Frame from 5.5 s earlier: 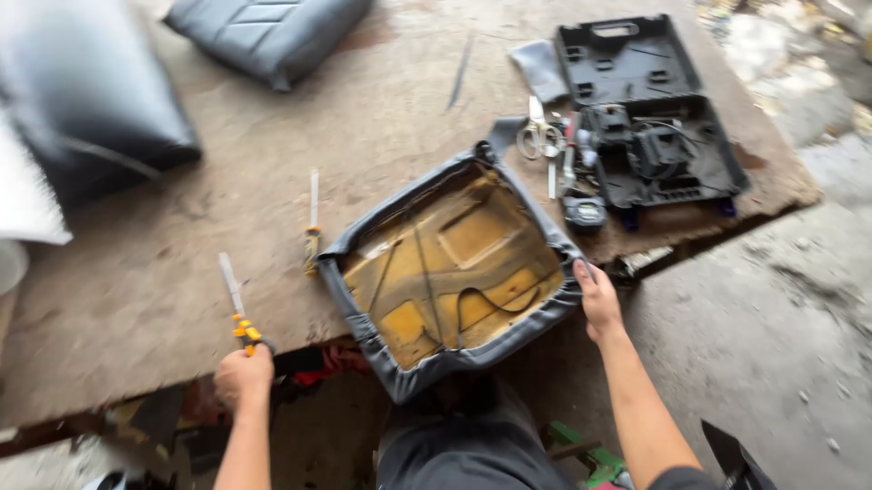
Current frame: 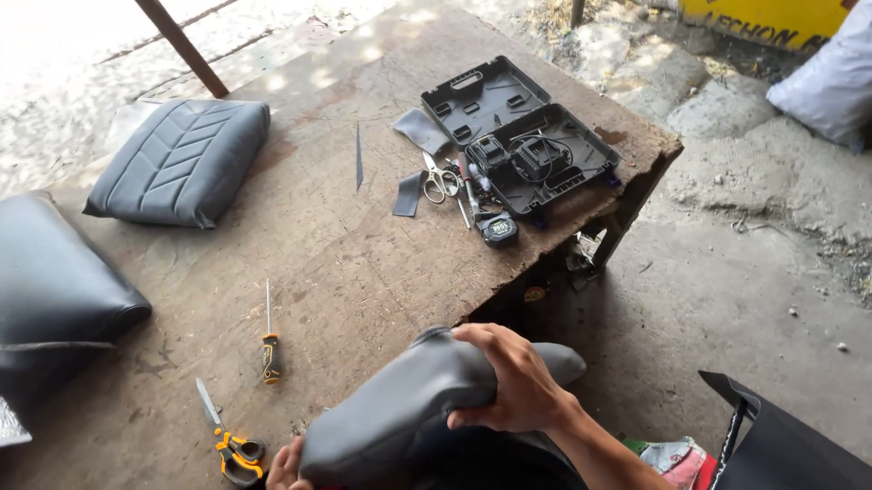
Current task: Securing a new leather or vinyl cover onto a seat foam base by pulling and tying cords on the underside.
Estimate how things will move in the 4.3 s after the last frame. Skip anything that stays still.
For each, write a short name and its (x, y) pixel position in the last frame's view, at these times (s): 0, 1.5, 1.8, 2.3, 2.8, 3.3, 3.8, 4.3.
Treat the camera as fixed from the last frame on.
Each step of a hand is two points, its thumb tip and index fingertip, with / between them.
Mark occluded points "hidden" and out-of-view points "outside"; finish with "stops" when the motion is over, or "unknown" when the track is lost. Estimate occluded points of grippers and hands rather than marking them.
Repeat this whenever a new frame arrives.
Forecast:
seat cushion with gray vinyl cover and yellow underside: (429, 408) (452, 452) (441, 467) (403, 402) (376, 369) (389, 370) (386, 366) (394, 368)
left hand: (308, 477)/(291, 449) outside (450, 459)/(447, 462) (348, 320)/(358, 338) (342, 299)/(336, 292) (344, 299)/(341, 286) (342, 294)/(332, 289) (340, 287)/(341, 297)
right hand: (448, 427)/(455, 336) outside (473, 461)/(482, 446) (382, 366)/(360, 321) (352, 307)/(343, 285) (348, 288)/(350, 280) (351, 285)/(338, 272) (345, 279)/(355, 280)

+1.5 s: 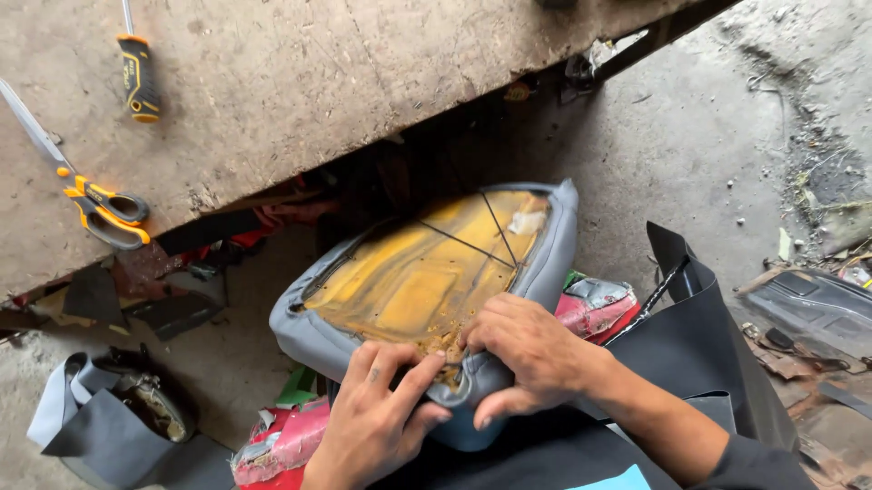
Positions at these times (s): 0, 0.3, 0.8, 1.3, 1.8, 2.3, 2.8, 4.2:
seat cushion with gray vinyl cover and yellow underside: (425, 299) (421, 334) (366, 220) (323, 155) (336, 154) (333, 147) (343, 151) (311, 127)
left hand: (449, 407)/(441, 358) (439, 332)/(430, 328) (279, 56)/(297, 95) (269, 7)/outside (270, 11)/outside (266, 0)/outside outside/(264, 7) outside
right hand: (479, 426)/(477, 352) (478, 349)/(473, 308) (344, 166)/(311, 70) (289, 32)/outside outside outside outside outside

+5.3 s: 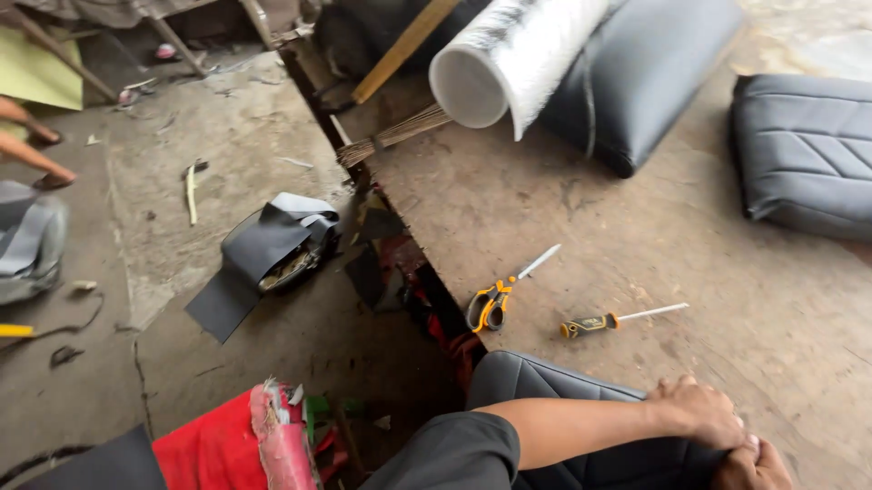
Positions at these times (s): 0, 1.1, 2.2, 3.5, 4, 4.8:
seat cushion with gray vinyl cover and yellow underside: (599, 436) (578, 475) outside outside outside outside
left hand: (751, 429)/(719, 417) (705, 404)/(695, 415) (730, 483)/(706, 471) outside outside (765, 481)/(764, 477)
right hand: (748, 436)/(731, 441) (733, 415)/(710, 427) (747, 489)/outside outside outside outside

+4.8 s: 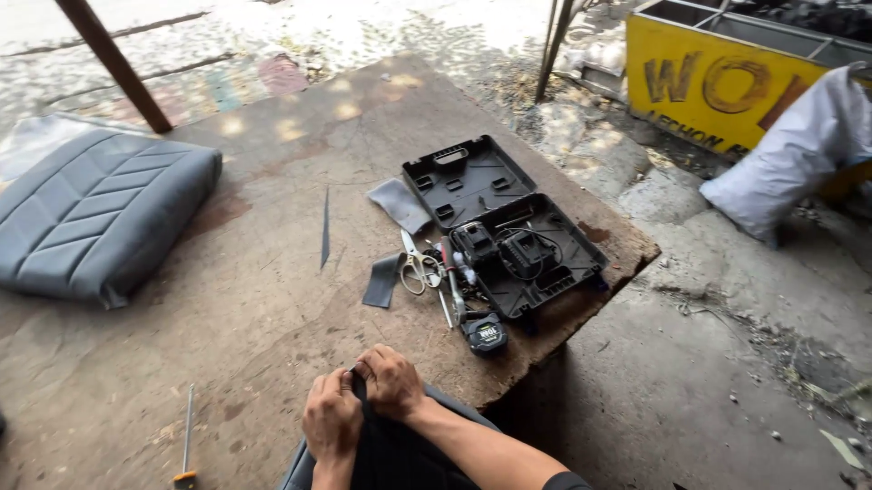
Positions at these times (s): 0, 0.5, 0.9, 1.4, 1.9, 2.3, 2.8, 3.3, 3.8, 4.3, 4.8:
seat cushion with gray vinyl cover and yellow underside: (388, 442) (392, 442) (390, 441) (391, 439) (390, 447) (388, 454) (384, 471) outside outside outside (360, 489)
left hand: (346, 376)/(346, 371) (344, 369)/(348, 382) (346, 370)/(355, 378) (357, 374)/(362, 373) (353, 369)/(358, 376) (354, 370)/(360, 380) (351, 382)/(352, 381) (343, 389)/(349, 399) (335, 384)/(338, 383) (344, 388)/(343, 390) (350, 383)/(345, 398)
right hand: (358, 362)/(362, 369) (351, 356)/(369, 377) (351, 370)/(366, 368) (353, 349)/(370, 374) (365, 369)/(368, 366) (368, 367)/(369, 374) (370, 371)/(375, 372) (363, 394)/(373, 383) (341, 396)/(342, 391) (338, 394)/(347, 376) (335, 398)/(342, 376)

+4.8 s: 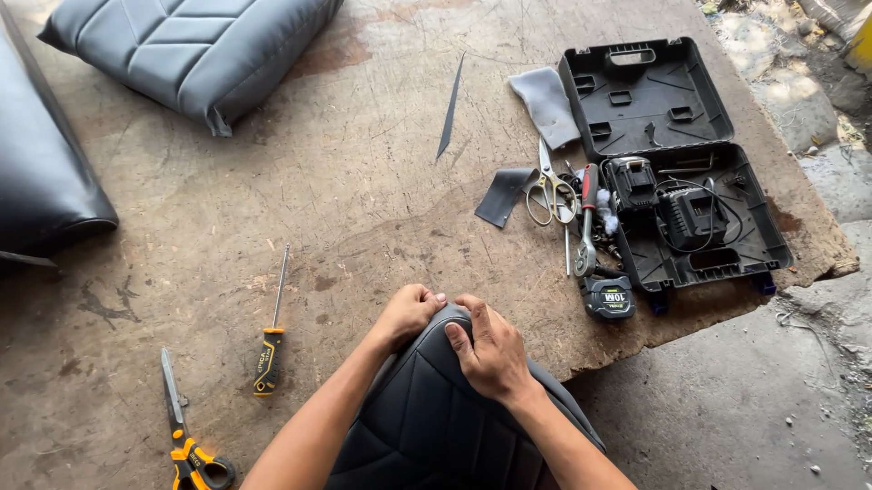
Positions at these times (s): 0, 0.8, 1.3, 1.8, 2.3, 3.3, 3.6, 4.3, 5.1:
seat cushion with gray vinyl cover and yellow underside: (443, 415) (458, 406) (456, 411) (459, 414) outside outside outside (447, 451) (447, 455)
left hand: (443, 298)/(434, 310) (447, 298)/(437, 307) (444, 316)/(437, 323) (433, 289)/(435, 305) outside/(440, 435) outside outside outside/(295, 472) (291, 467)/(280, 447)
right hand: (447, 326)/(456, 302) (451, 302)/(467, 328) (450, 314)/(470, 336) (447, 316)/(450, 343) (499, 445)/(468, 440) outside outside (288, 432)/(316, 431) (309, 476)/(328, 468)

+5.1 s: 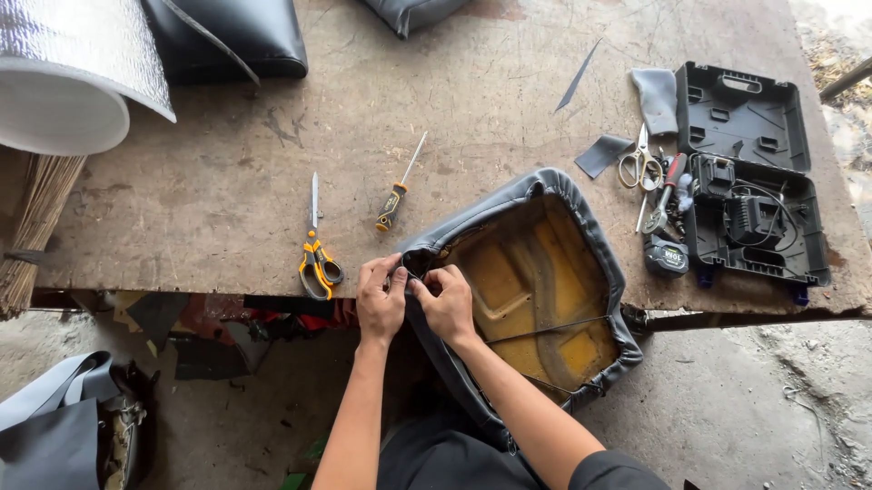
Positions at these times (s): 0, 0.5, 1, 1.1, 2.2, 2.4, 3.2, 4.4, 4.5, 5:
seat cushion with gray vinyl cover and yellow underside: (520, 299) (516, 304) (517, 300) (514, 302) (536, 231) (537, 232) (500, 269) (501, 332) (501, 328) (505, 338)
left hand: (403, 269)/(398, 253) (425, 319)/(420, 314) (432, 314)/(412, 291) (429, 306)/(406, 285) (419, 255)/(411, 250) (467, 304)/(428, 292) (401, 316)/(388, 317) (422, 407)/(414, 404) (421, 404)/(416, 409) (423, 410)/(418, 420)
right hand: (411, 282)/(424, 284) (412, 277)/(420, 280) (414, 245)/(425, 246) (418, 232)/(429, 234) (546, 130)/(547, 139) (549, 127)/(547, 131) (575, 178)/(584, 206) (570, 227)/(565, 235) (582, 239)/(584, 244) (595, 301)/(621, 286)

